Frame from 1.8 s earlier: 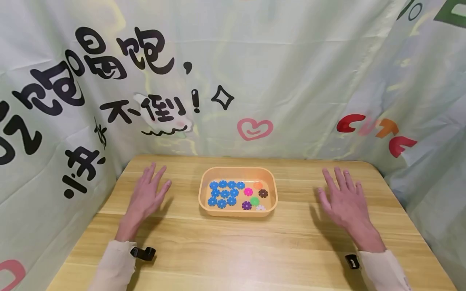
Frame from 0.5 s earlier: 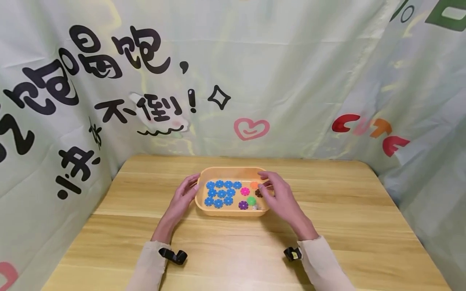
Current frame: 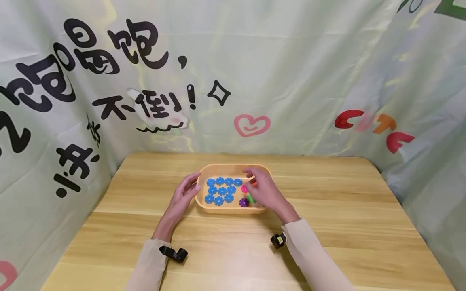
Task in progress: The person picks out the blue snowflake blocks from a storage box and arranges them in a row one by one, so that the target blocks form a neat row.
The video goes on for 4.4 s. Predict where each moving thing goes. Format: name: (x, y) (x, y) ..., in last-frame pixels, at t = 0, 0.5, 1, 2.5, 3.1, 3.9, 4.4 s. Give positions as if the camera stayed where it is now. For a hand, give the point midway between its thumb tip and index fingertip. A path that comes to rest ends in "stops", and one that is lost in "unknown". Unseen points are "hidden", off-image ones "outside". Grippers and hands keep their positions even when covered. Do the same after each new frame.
blue snowflake block: (238, 182) (238, 182) (237, 182) (240, 173) (247, 174) (267, 174) (279, 173)
right hand: (247, 178) (242, 180) (240, 184) (243, 173) (250, 173) (270, 175) (282, 173)

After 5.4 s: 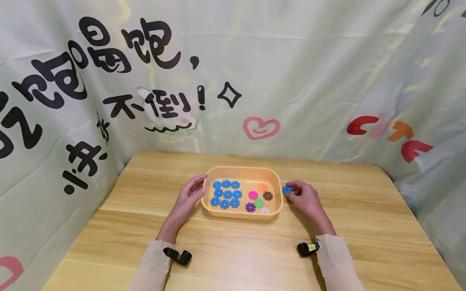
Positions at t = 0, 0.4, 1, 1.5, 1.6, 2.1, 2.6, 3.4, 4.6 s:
right hand: (291, 190) (291, 191) (291, 191) (293, 188) (294, 186) (289, 176) (273, 180) (251, 186) (241, 196)

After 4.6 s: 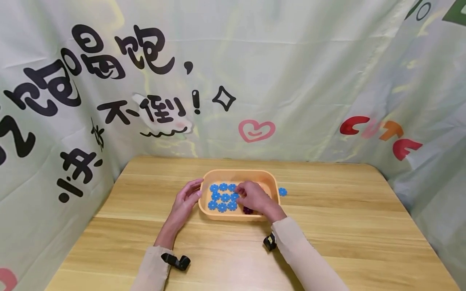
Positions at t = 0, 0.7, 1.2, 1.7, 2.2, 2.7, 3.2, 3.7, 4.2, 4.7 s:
blue snowflake block: (234, 197) (234, 198) (234, 197) (234, 197) (236, 189) (238, 186) (249, 188) (260, 187) (272, 184) (285, 182)
right hand: (238, 199) (240, 199) (240, 199) (240, 199) (240, 191) (242, 187) (253, 187) (263, 188) (277, 185) (291, 182)

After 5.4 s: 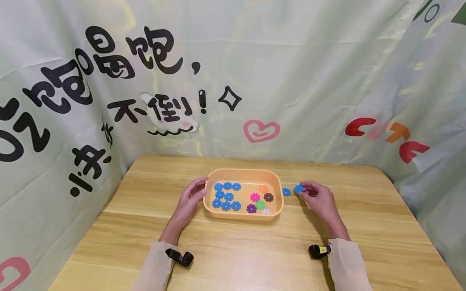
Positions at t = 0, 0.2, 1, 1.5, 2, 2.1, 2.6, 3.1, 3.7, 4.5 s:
right hand: (305, 189) (305, 191) (302, 195) (303, 195) (302, 190) (301, 187) (287, 184) (260, 191) (241, 197) (238, 207)

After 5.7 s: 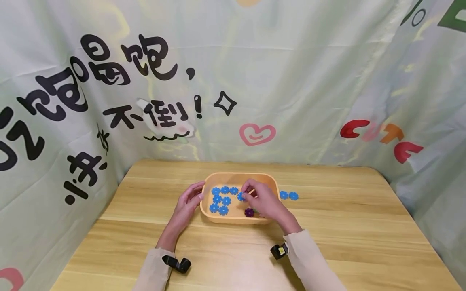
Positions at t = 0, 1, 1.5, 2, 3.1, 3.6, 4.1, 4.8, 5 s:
blue snowflake block: (242, 196) (267, 193) (274, 190) (283, 189) (305, 189) (308, 195) (306, 197) stops
right hand: (246, 196) (269, 193) (277, 192) (287, 189) (309, 190) (313, 197) (310, 199) stops

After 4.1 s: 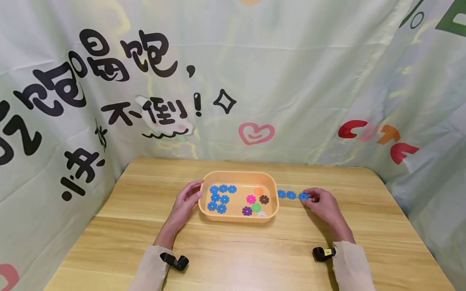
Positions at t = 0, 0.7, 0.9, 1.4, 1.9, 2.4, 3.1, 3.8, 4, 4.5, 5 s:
right hand: (308, 198) (306, 198) (306, 198) (307, 188) (294, 186) (271, 189) (241, 189) (235, 191) (235, 193) (236, 197) (237, 194)

